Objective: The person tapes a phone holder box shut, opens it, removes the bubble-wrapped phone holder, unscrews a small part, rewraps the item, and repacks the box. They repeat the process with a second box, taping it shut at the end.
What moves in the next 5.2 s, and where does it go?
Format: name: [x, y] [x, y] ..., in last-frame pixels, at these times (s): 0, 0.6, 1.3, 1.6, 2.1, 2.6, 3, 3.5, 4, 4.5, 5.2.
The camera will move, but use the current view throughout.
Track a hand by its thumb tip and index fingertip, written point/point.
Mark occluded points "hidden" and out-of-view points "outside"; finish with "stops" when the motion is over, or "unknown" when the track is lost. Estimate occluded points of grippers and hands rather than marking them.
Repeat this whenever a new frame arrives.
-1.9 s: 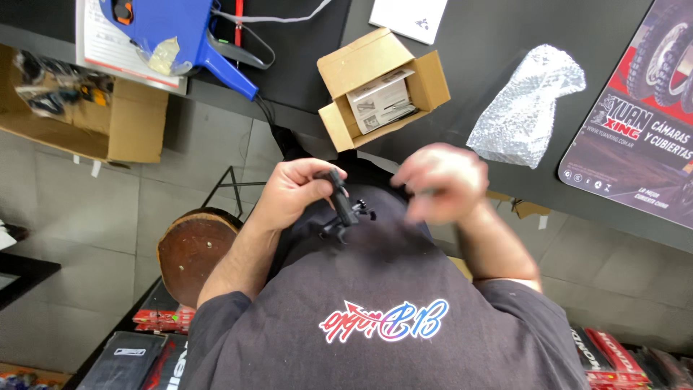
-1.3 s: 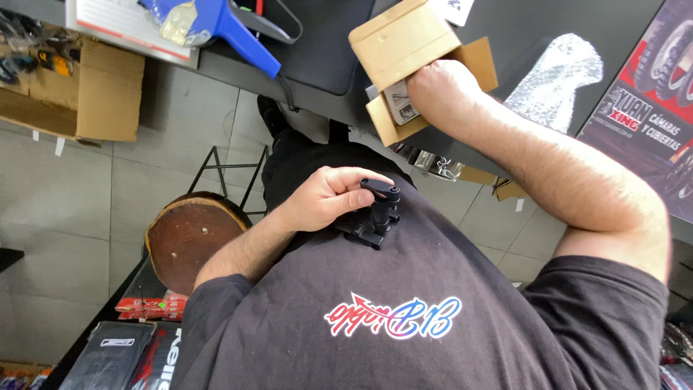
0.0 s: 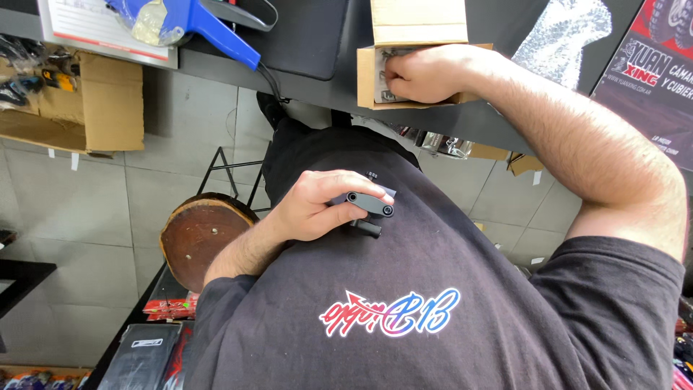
black phone holder mount: [369, 211] [367, 192] [362, 180] [361, 180] [368, 184] [368, 180] [356, 153] [346, 119] [346, 133] [323, 152] [331, 163]
small brown cardboard box: [418, 63] [417, 63] [413, 67] [411, 62] [398, 59] [393, 25] stops
folded instruction leaflet: [386, 79] [400, 75] [385, 84] [387, 81] [390, 72] [404, 29] [604, 13] [468, 68] [379, 40] [373, 30] [373, 30]
left hand: [369, 211]/[382, 197] [365, 194]/[380, 179] [359, 180]/[374, 166] [358, 179]/[375, 164] [364, 184]/[380, 168] [365, 182]/[381, 167] [350, 154]/[372, 144] [340, 129]/[361, 106] [345, 138]/[363, 115] [320, 150]/[333, 129] [328, 160]/[342, 140]
right hand: [393, 81]/[401, 86] [433, 88]/[436, 85] [390, 99]/[419, 79] [399, 68]/[423, 76] [405, 40]/[422, 40] [447, 19]/[457, 27] [604, 11]/[601, 58] [544, 44]/[523, 57] [392, 26]/[407, 11] [475, 25]/[458, 43] [365, 147]/[370, 131]

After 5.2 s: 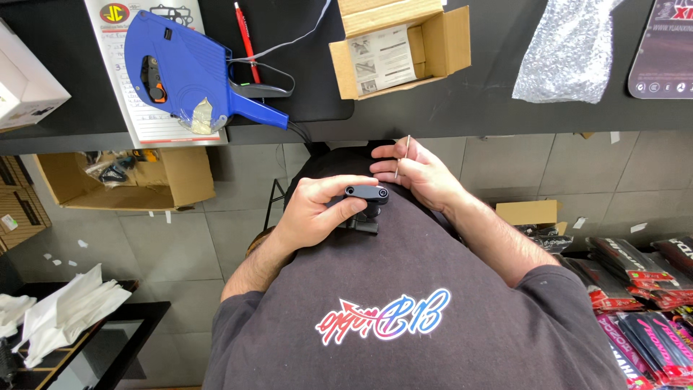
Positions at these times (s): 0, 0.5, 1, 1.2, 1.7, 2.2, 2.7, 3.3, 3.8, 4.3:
black phone holder mount: [367, 204] [369, 211] [373, 215] [372, 220] [370, 225] [378, 223] [379, 227] [377, 245] [379, 241] [384, 233]
silver Allen key: [403, 157] [402, 158] [393, 170] [387, 180] [389, 132] [396, 164] [389, 181] [392, 184] [395, 187] [400, 185]
small silver screw: hidden hidden hidden hidden [376, 154] [367, 185] hidden hidden hidden [371, 225]
left hand: [364, 202]/[372, 182] [364, 208]/[373, 187] [367, 212]/[377, 191] [364, 216]/[378, 194] [363, 224]/[374, 202] [365, 222]/[373, 204] [369, 222]/[368, 219] [378, 237]/[376, 228] [379, 239]/[379, 229] [374, 237]/[381, 219]
right hand: [399, 171]/[400, 156] [381, 163]/[396, 160] [387, 180]/[391, 171] [391, 180]/[399, 173] [386, 141]/[409, 140] [376, 187]/[405, 180] [358, 220]/[390, 210] [372, 241]/[403, 225] [370, 222]/[391, 209] [374, 226]/[375, 214]

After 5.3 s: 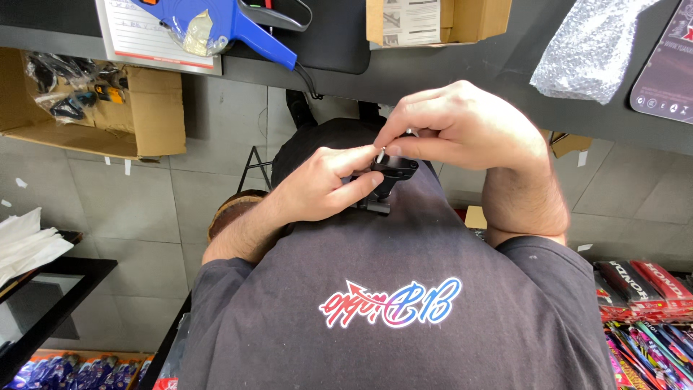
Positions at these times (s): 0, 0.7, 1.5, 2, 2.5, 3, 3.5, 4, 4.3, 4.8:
silver Allen key: [409, 132] [404, 131] [398, 129] [396, 130] hidden hidden hidden [388, 136] hidden hidden
left hand: [375, 175]/[391, 149] [374, 177]/[388, 154] [374, 177]/[386, 159] [367, 173]/[377, 153] [366, 173]/[377, 154] [370, 173]/[385, 154] [371, 173]/[380, 158] [377, 172]/[385, 157] [376, 173]/[384, 156] [384, 180]/[393, 158]
right hand: [384, 150]/[380, 148] [368, 145]/[402, 143] [371, 148]/[399, 144] [371, 144]/[387, 142] [369, 144]/[392, 148] [368, 149]/[387, 151] [372, 150]/[395, 154] [376, 154]/[396, 144] [376, 150]/[397, 143] [412, 92]/[410, 93]

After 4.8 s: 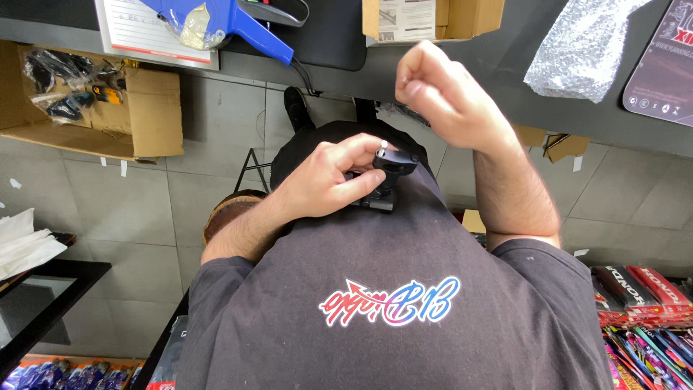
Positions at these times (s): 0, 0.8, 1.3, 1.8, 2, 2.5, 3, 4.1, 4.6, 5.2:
silver Allen key: hidden [443, 88] [399, 128] [399, 115] [392, 115] [404, 129] [395, 126] [402, 136] [393, 123] [404, 128]
small silver screw: [383, 146] [381, 152] [382, 154] [385, 156] [385, 155] [385, 159] stops
left hand: [381, 174]/[391, 152] [379, 176]/[389, 155] [375, 177]/[385, 156] [377, 179]/[387, 160] [378, 177]/[385, 160] [379, 179]/[388, 161] [379, 179]/[391, 158] [377, 181]/[386, 166] stops
right hand: [409, 86]/[407, 88] [414, 112]/[395, 115] [398, 118]/[383, 134] [380, 142]/[390, 138] [375, 144]/[383, 138] [392, 148]/[389, 137] [387, 156]/[381, 143] [396, 143]/[376, 147] [384, 138]/[380, 139] [388, 145]/[377, 146]

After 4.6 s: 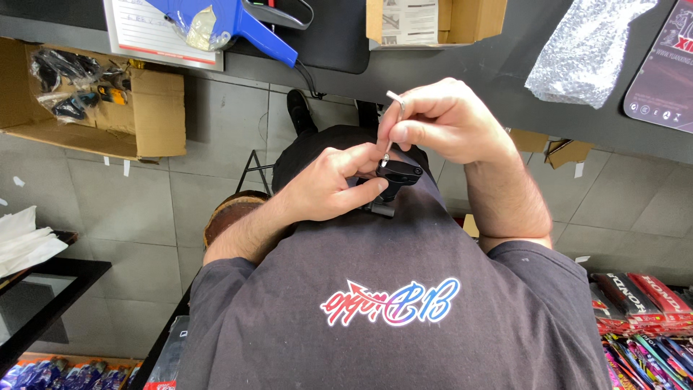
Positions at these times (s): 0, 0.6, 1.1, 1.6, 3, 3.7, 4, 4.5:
silver Allen key: [394, 121] [404, 126] [397, 128] [403, 127] [396, 135] [398, 120] [401, 115] [396, 123]
left hand: [381, 182]/[387, 167] [383, 179]/[387, 169] [384, 177]/[390, 162] [379, 175]/[384, 169] [392, 169]/[400, 164] [389, 162]/[402, 158] [393, 151]/[409, 148] [390, 149]/[401, 151]
right hand: [385, 136]/[380, 137] [388, 142]/[377, 144] [384, 148]/[402, 133] [383, 158]/[382, 146] [389, 134]/[376, 136] [384, 151]/[397, 132] [386, 145]/[383, 133] [383, 132]/[384, 132]

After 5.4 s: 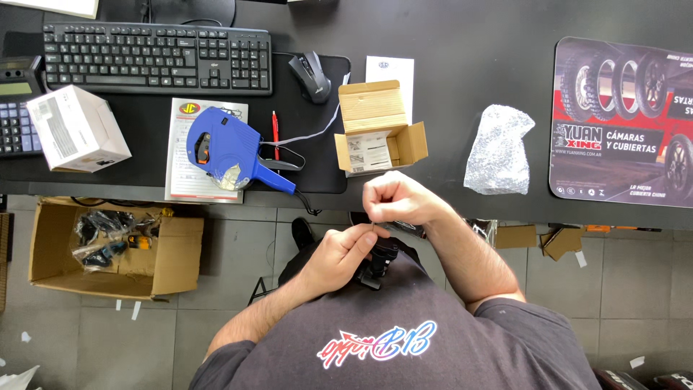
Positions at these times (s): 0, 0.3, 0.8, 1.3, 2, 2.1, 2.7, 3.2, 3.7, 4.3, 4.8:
silver Allen key: [375, 221] [378, 220] [383, 224] [374, 228] [377, 216] [379, 219] [374, 220] [374, 219] [375, 224] [384, 234] [378, 229]
left hand: [372, 232]/[388, 232] [379, 238]/[393, 239] [383, 243]/[397, 242] [376, 247]/[390, 238] [377, 238]/[389, 239] [377, 243]/[388, 242] [385, 245]/[385, 245] [385, 243]/[383, 248] [381, 258]/[379, 249] [383, 262]/[385, 251] [385, 267]/[383, 243]
right hand: [363, 216]/[372, 220] [361, 195]/[364, 224] [378, 213]/[369, 227] [359, 198]/[381, 212] [369, 227]/[362, 221] [371, 228]/[366, 223] [370, 235]/[370, 227] [370, 233]/[377, 228] [367, 232]/[364, 210] [393, 216]/[384, 219] [375, 212]/[385, 208]

